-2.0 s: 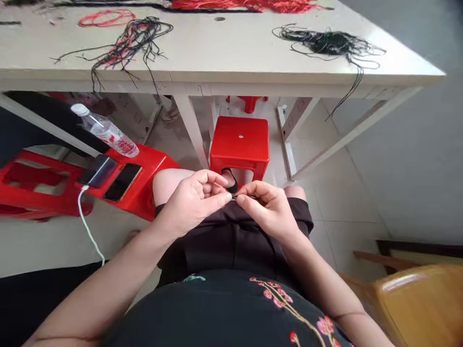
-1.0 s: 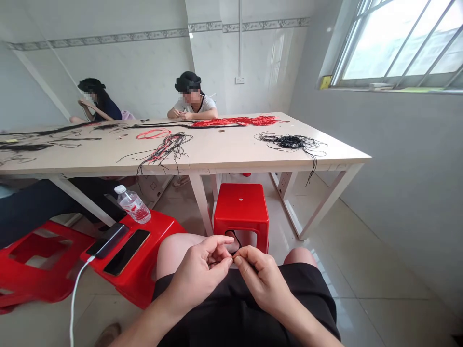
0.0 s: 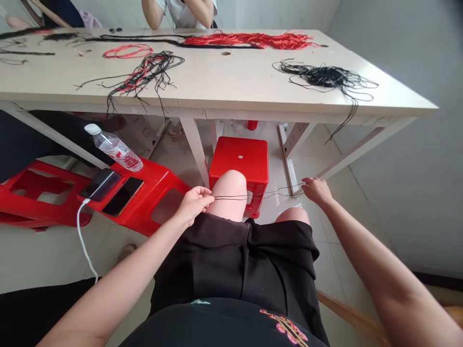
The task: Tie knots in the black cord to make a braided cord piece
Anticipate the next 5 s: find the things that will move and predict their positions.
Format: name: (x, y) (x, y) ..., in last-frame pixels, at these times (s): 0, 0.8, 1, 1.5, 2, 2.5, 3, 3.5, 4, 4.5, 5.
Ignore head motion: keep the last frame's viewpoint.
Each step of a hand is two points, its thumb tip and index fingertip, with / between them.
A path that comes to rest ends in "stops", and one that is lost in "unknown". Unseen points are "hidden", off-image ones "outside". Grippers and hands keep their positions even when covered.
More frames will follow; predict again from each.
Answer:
thin black cord: (242, 197) (228, 210) (226, 210) (215, 217) (214, 221) (201, 219) (201, 217) (207, 215) (202, 202) (198, 198) (202, 192)
left hand: (215, 201)/(210, 195) (213, 213)/(208, 208) (210, 215)/(207, 210) (200, 227)/(198, 218) (196, 237)/(196, 226) (191, 225)/(190, 219) (192, 223)/(189, 216) (204, 215)/(199, 208) (200, 203)/(192, 196) (199, 194)/(190, 191) (199, 191)/(190, 189)
right hand: (299, 181)/(295, 184) (222, 224)/(221, 212) (221, 225)/(222, 220) (215, 230)/(210, 225) (212, 237)/(208, 236) (204, 227)/(206, 207) (204, 225)/(210, 204) (211, 204)/(219, 185) (205, 186)/(209, 171) (201, 180)/(207, 168) (202, 170)/(211, 162)

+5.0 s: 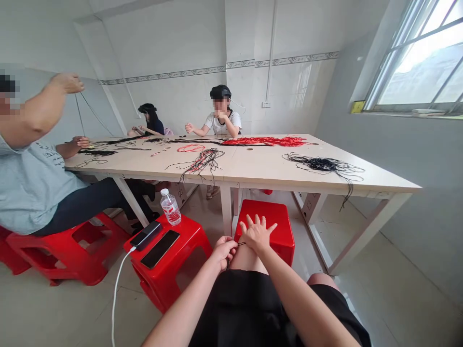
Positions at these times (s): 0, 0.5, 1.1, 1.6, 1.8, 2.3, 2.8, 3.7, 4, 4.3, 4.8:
left hand: (239, 242)/(232, 239) (242, 237)/(236, 234) (242, 236)/(239, 233) (241, 241)/(240, 235) (240, 238)/(239, 232) (241, 240)/(241, 235) (239, 237)/(242, 240) (240, 241)/(240, 236) stops
right hand: (243, 223)/(248, 217) (246, 220)/(253, 229) stops

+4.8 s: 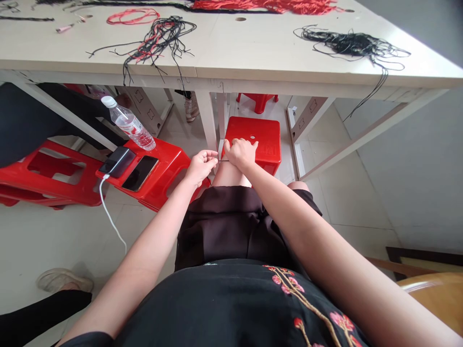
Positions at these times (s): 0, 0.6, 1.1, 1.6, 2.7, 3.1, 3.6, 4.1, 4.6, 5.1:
thin black cord: (223, 161) (223, 161) (223, 161) (223, 160) (226, 160) (235, 159) (246, 160) (242, 166) (235, 174) (236, 168)
left hand: (218, 161)/(218, 155) (217, 164)/(218, 161) (215, 158)/(216, 153) (218, 161)/(217, 161) (229, 162)/(229, 162) (228, 155)/(226, 159) (247, 159)/(243, 167) (244, 164)/(239, 174) (233, 177)/(228, 183) unknown
right hand: (227, 139)/(231, 149) (227, 140)/(231, 149) (227, 140)/(231, 150) (228, 141)/(231, 150) (226, 139)/(231, 150) (245, 142)/(239, 148) (248, 158)/(244, 168) (243, 166)/(241, 177) (232, 179)/(234, 182) (237, 173)/(238, 181)

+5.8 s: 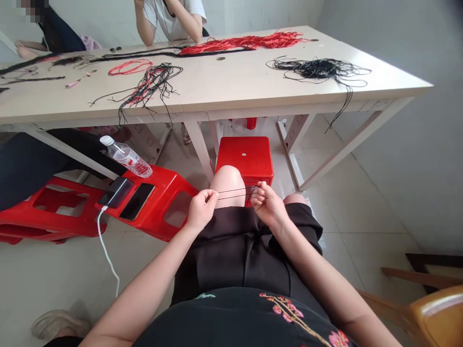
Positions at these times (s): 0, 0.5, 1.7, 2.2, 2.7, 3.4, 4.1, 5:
thin black cord: (234, 193) (231, 196) (227, 206) (216, 202) (212, 217) (212, 208) (215, 189) (216, 185)
left hand: (218, 194)/(217, 198) (217, 195)/(216, 199) (213, 207)/(212, 210) (211, 203)/(213, 207) (212, 214)/(215, 213) (209, 208)/(214, 209) (216, 188)/(217, 193) (217, 184)/(217, 188)

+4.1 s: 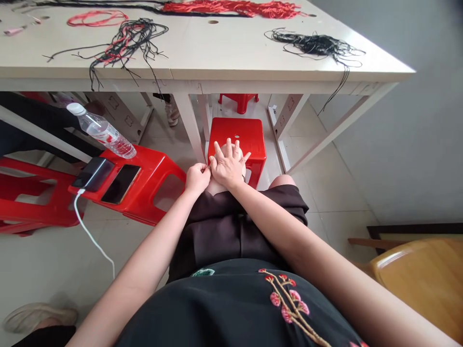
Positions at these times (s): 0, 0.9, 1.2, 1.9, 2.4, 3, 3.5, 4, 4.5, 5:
thin black cord: (210, 169) (210, 165) (209, 165) (216, 163) (217, 163) (215, 162) (215, 162) (215, 161) (214, 163) (212, 165)
left hand: (210, 167)/(211, 173) (211, 164)/(212, 168) (211, 164)/(211, 168) (213, 163)/(213, 166) (212, 161)/(212, 165) (210, 159)/(211, 162) (208, 162)/(209, 160) (208, 165)/(209, 161) (207, 165)/(206, 162) (205, 163)/(205, 161)
right hand: (212, 158)/(216, 143) (209, 149)/(218, 137) (208, 149)/(218, 138) (213, 140)/(222, 127) (211, 136)/(223, 129) (211, 135)/(223, 131) stops

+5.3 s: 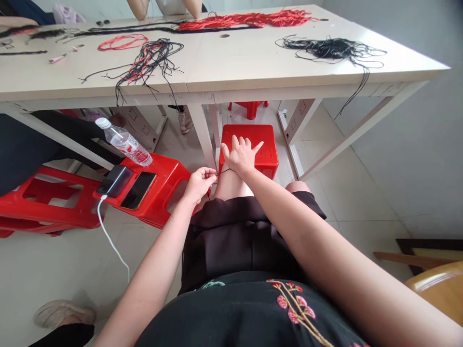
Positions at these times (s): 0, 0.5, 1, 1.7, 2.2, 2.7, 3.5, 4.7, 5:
thin black cord: (223, 172) (222, 172) (221, 174) (221, 172) (222, 172) (221, 170) hidden (236, 158) (239, 158)
left hand: (216, 177)/(216, 173) (214, 175)/(212, 173) (212, 179)/(211, 176) (214, 176)/(212, 173) (213, 172)/(214, 172) (226, 174)/(221, 170) (220, 190)/(219, 185) (235, 162)/(229, 162) (231, 155)/(230, 164)
right hand: (224, 144)/(234, 137) (224, 144)/(232, 139) (224, 144)/(232, 140) (225, 144)/(232, 140) (224, 146)/(231, 141) (221, 147)/(229, 139) (219, 154)/(221, 145) (239, 168)/(234, 170) (243, 171)/(238, 174)

